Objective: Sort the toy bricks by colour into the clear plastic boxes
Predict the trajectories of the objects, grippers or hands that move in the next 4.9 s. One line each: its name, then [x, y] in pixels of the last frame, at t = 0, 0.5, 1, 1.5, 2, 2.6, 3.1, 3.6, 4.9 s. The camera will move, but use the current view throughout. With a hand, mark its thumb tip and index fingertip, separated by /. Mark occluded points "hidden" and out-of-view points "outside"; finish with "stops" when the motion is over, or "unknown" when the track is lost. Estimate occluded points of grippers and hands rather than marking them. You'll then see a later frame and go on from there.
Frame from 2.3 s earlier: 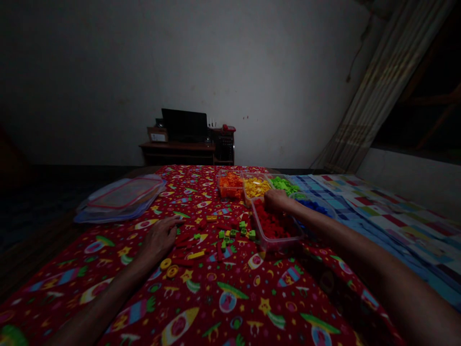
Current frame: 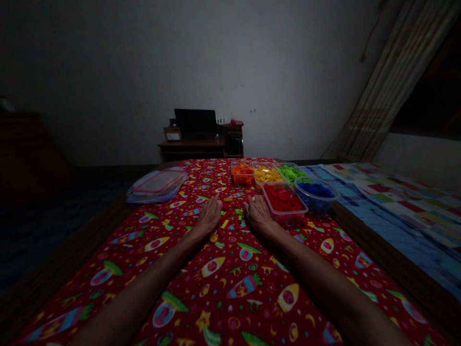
bunch of green bricks: [241, 213] [245, 212] [246, 215] [247, 218] [244, 215] [251, 205] [248, 208] [249, 204] hidden
left hand: [220, 214]/[224, 203] [235, 190]/[240, 188] [242, 206]/[246, 208] [233, 237]/[237, 216] [211, 209]/[213, 199] [212, 210]/[213, 201] [212, 211]/[215, 205] stops
right hand: [244, 203]/[246, 200] [254, 189]/[247, 186] unknown

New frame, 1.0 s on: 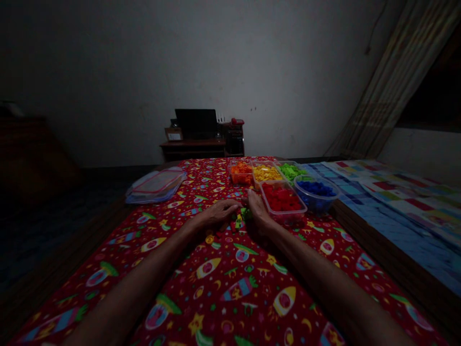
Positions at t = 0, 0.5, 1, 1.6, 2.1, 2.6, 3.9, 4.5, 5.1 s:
bunch of green bricks: [243, 215] [244, 218] [242, 215] [248, 205] [246, 208] [246, 204] hidden hidden hidden
left hand: [239, 206]/[243, 208] [230, 238]/[234, 217] [208, 209]/[210, 200] [208, 211]/[211, 201] [208, 211]/[213, 205] [209, 211]/[213, 205] [210, 213]/[214, 207] [219, 221]/[227, 218] [213, 215]/[220, 212]

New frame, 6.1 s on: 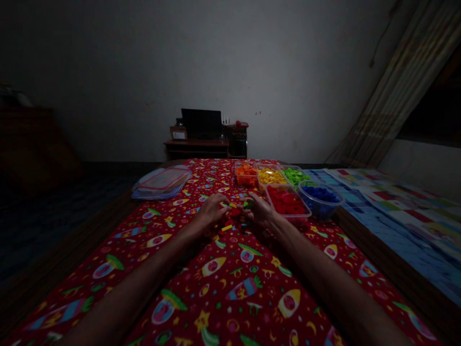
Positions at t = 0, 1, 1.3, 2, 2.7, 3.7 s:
bunch of yellow bricks: [225, 230] [225, 230] [225, 230] [225, 230] [225, 230] [234, 217]
left hand: [229, 208]/[229, 208] [214, 203]/[217, 205] [215, 205]/[218, 207] [217, 211]/[220, 213] [207, 221]/[207, 224] [215, 233]/[221, 232]

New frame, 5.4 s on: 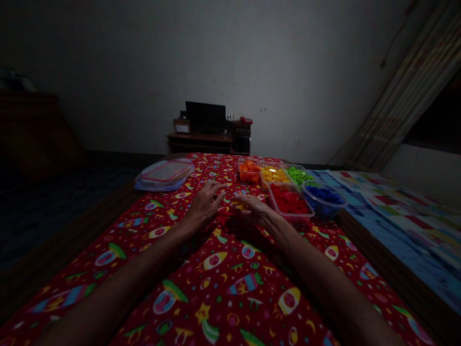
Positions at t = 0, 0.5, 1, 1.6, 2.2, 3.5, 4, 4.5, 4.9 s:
bunch of red bricks: [234, 222] [234, 222] [234, 222] [234, 222] [234, 208] [233, 210] [286, 181] hidden hidden
left hand: [225, 193]/[229, 187] [210, 202]/[215, 199] [210, 202]/[217, 199] [220, 205]/[221, 207] [223, 208]/[220, 209] [232, 211]/[229, 199] [227, 207]/[228, 208] [220, 226]/[226, 223] [217, 222]/[221, 224]
right hand: [231, 196]/[234, 199] [273, 150]/[278, 155] unknown

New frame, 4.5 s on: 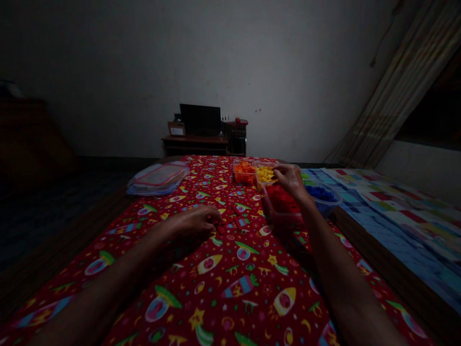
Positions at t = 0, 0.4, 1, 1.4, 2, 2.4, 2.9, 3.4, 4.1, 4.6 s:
small bunch of red bricks: [223, 231] [223, 231] [223, 231] [222, 221] [218, 217] [223, 211] [221, 213] [223, 211] [290, 186] hidden
left hand: [215, 229]/[221, 225] [212, 225]/[216, 226] [208, 222]/[210, 222] [207, 217]/[208, 217] [211, 214]/[209, 217] [225, 214]/[222, 215] [224, 202]/[220, 200] [225, 202]/[222, 205] [220, 204]/[222, 207] [220, 206]/[223, 209]
right hand: [274, 172]/[268, 173] [235, 211]/[232, 212] [236, 223]/[231, 222] [229, 224]/[229, 224] [224, 222]/[222, 226] [224, 208]/[226, 209] [221, 210]/[221, 209] [227, 205]/[223, 206] [291, 180]/[285, 178] [288, 199]/[280, 199]

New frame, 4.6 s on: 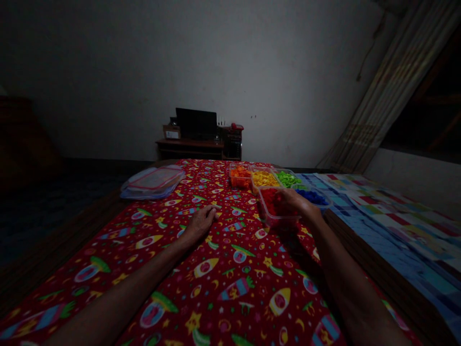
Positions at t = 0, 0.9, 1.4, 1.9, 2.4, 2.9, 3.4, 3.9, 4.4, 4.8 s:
right hand: [282, 203]/[274, 203] [268, 211]/[265, 211] [244, 171]/[245, 176] unknown

